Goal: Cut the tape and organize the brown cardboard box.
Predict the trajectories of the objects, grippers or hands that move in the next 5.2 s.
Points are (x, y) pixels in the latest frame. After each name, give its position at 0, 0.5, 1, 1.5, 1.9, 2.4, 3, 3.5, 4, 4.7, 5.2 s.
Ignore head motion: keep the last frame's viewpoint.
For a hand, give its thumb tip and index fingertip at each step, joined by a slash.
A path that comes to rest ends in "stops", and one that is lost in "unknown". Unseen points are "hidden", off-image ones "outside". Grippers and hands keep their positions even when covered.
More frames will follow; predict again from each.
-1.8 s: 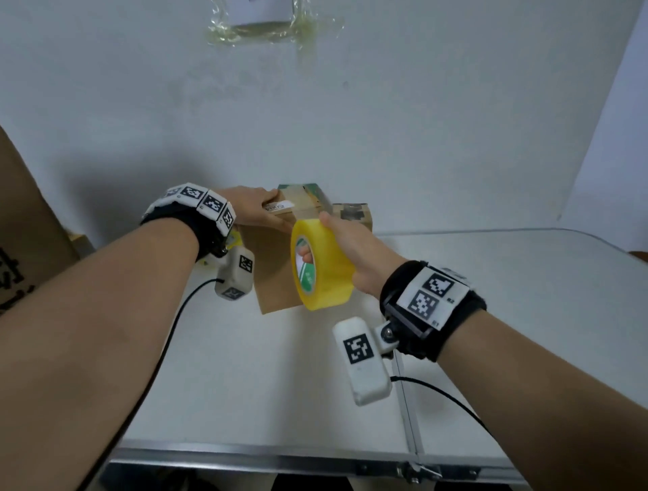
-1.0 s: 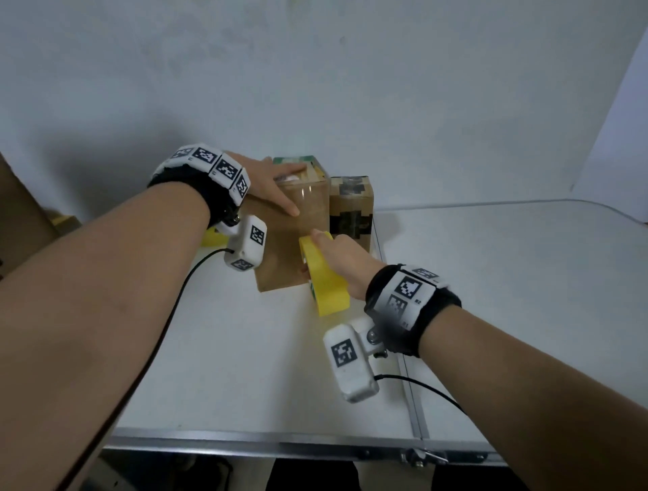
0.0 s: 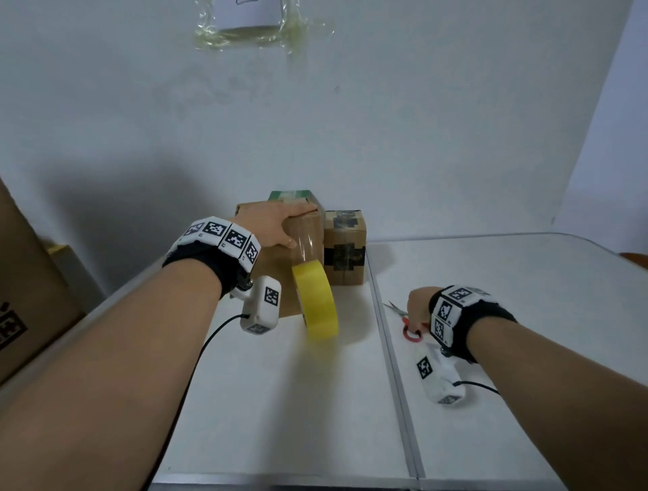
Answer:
yellow tape roll: (315, 299) (315, 299) (315, 299) (315, 299) (304, 306) (296, 303) (294, 303) (294, 303) (293, 302) (293, 299) (291, 306)
red-handled scissors: (406, 321) (377, 256) (312, 188) (300, 202) (300, 207) (298, 207) (301, 204) (316, 205) (336, 255) (311, 245) (326, 268)
left hand: (295, 242)/(313, 201) (297, 243)/(313, 200) (284, 248)/(309, 207) (246, 236)/(254, 235) (303, 266)/(306, 276) (302, 259)/(304, 262) (299, 257)/(300, 263) (299, 256)/(301, 263) (297, 255)/(299, 261) (299, 253)/(300, 259) (301, 261)/(299, 267)
right hand: (403, 337)/(418, 321) (374, 267)/(379, 265) (307, 202)/(314, 199) (301, 214)/(307, 203) (301, 222)/(313, 207) (302, 217)/(312, 204) (300, 217)/(312, 201) (309, 217)/(323, 213) (330, 265)/(348, 265) (304, 253)/(326, 254) (318, 273)/(335, 279)

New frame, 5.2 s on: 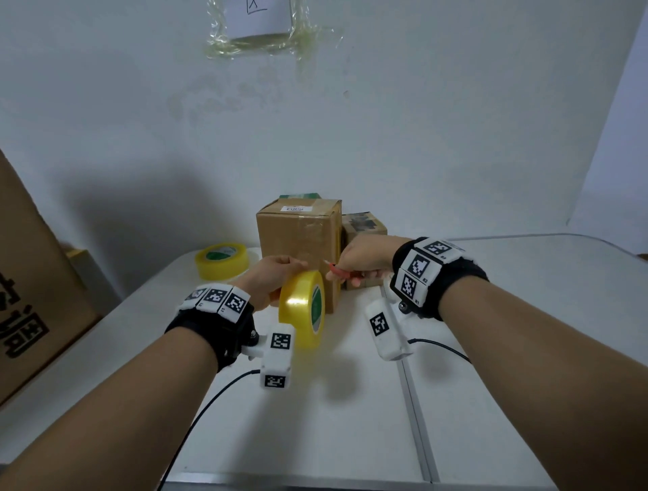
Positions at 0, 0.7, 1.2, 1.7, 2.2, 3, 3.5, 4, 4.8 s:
yellow tape roll: (302, 309) (262, 352) (264, 350) (254, 346) stops
red-handled scissors: (337, 270) (392, 321) (405, 336) (401, 322) (397, 309) stops
left hand: (311, 264)/(310, 269) (294, 333)/(292, 338) (296, 334)/(312, 333) (289, 234)/(303, 231) (280, 227)/(300, 205) (260, 233)/(296, 209) (266, 233)/(300, 214) (265, 231)/(299, 212) (274, 235)/(297, 207)
right hand: (329, 275)/(345, 282) (389, 326)/(400, 325) (403, 339)/(421, 347) (401, 331)/(412, 327) (410, 302)/(413, 301) (301, 199)/(308, 215) (302, 228)/(311, 215) (315, 227)/(314, 206) (314, 253)/(328, 198)

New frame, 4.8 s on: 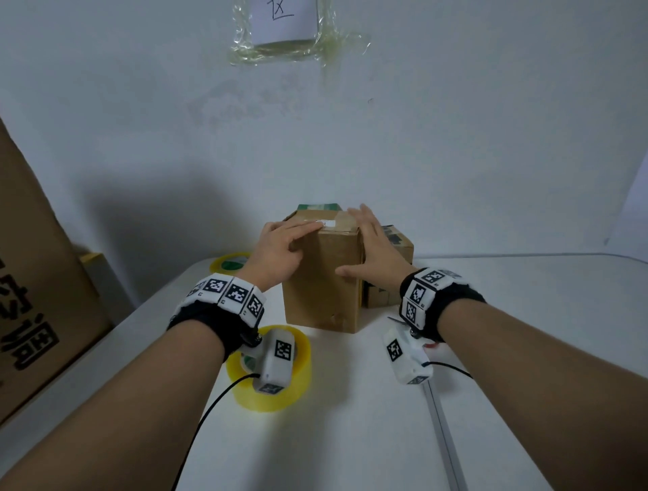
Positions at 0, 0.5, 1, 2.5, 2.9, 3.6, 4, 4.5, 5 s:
plain brown cardboard box with label: (323, 271) (333, 247) (362, 328) (381, 305) (365, 322) stops
yellow tape roll: (268, 368) (268, 368) (268, 368) (268, 368) (276, 371) (279, 378) (279, 378) (279, 378) (263, 382)
left hand: (294, 249)/(320, 220) (298, 249)/(296, 218) (353, 301)/(345, 263) (368, 331)/(351, 271) (311, 353)/(281, 319) (342, 321)/(351, 289) (342, 323)/(350, 295) (336, 301)/(335, 284) (292, 365)/(295, 319)
right hand: (337, 270)/(352, 211) (362, 246)/(379, 204) (394, 327)/(390, 294) (420, 357)/(424, 285) (400, 326)/(386, 299) (396, 304)/(387, 303) (392, 300)/(381, 306) (401, 299)/(394, 299) (405, 272)/(391, 277)

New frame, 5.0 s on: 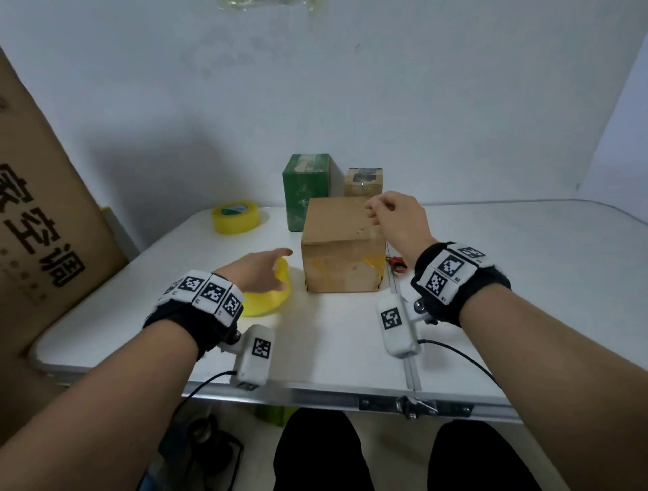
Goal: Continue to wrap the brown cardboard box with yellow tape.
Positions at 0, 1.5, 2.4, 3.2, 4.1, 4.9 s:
plain brown cardboard box with label: (343, 244) (343, 244) (287, 251) (289, 239) stops
yellow tape roll: (259, 289) (420, 212) (376, 270) (379, 269) stops
left hand: (284, 282)/(287, 247) (377, 187)/(372, 166) (308, 239)/(297, 230) (370, 227)/(365, 234) (368, 225)/(367, 231) (373, 209)/(372, 211)
right hand: (377, 200)/(366, 205) (428, 164)/(425, 170) (374, 229)/(371, 236) (376, 227)/(369, 233) (357, 252)/(360, 270) (356, 249)/(360, 269)

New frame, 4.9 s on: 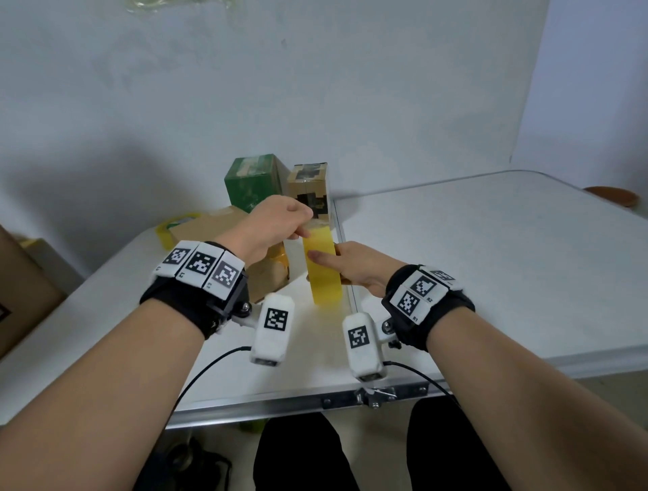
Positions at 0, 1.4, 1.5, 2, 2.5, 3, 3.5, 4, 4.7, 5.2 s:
plain brown cardboard box with label: (228, 248) (228, 248) (228, 248) (228, 248) (228, 248) (224, 259) (217, 258) (217, 261) (215, 249) (228, 238)
yellow tape roll: (322, 264) (291, 274) (294, 277) (302, 273) (300, 279) (297, 281) (295, 284) (296, 285) (276, 223) (250, 136)
left hand: (311, 207)/(312, 208) (230, 193)/(225, 198) (232, 196)/(227, 203) (238, 213)/(235, 218) (240, 219)/(232, 216) (248, 226)/(256, 223) (256, 235)/(259, 225) (257, 244)/(268, 231) (227, 217)/(232, 206) (218, 178)/(216, 170)
right hand: (296, 249)/(310, 267) (272, 228)/(277, 241) (274, 229)/(281, 240) (279, 227)/(287, 239) (277, 235)/(286, 245) (274, 239)/(288, 243) (274, 235)/(285, 245) (270, 235)/(284, 241) (260, 179)/(266, 199) (242, 75)/(229, 125)

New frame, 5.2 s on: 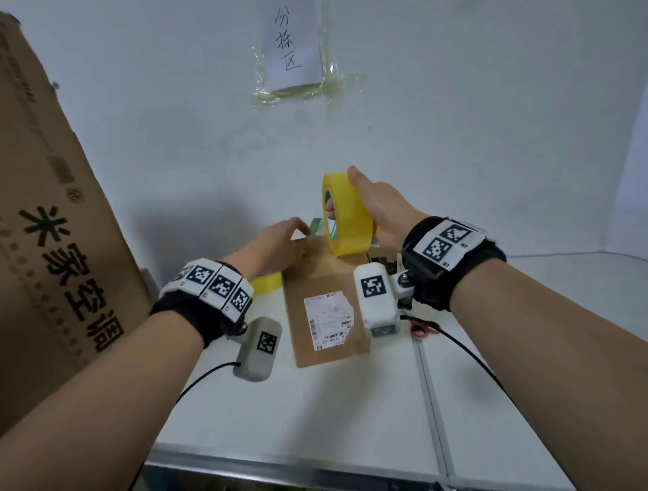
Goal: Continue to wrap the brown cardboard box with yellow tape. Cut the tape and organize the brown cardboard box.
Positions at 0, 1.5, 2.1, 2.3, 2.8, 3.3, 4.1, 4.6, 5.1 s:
plain brown cardboard box with label: (324, 302) (327, 297) (326, 295) (327, 294) (330, 296) (326, 292) stops
yellow tape roll: (347, 213) (358, 334) (357, 347) stops
red-handled scissors: (420, 327) (420, 327) (420, 327) (420, 327) (420, 327) (414, 323) (410, 299) (350, 225) (344, 242)
left hand: (311, 242)/(308, 234) (337, 268)/(325, 240) (327, 278)/(331, 242) (339, 228)/(332, 232) (368, 267)/(353, 235) (364, 272)/(354, 236) (354, 272)/(353, 232) (355, 276)/(342, 237) (306, 248)/(310, 252)
right hand: (350, 167)/(331, 202) (347, 280)/(344, 309) (341, 294)/(351, 314) (341, 292)/(351, 313) (343, 296)/(346, 320) (411, 311)/(414, 320) (413, 302)/(417, 304) (353, 239)/(348, 226) (343, 261)/(348, 241)

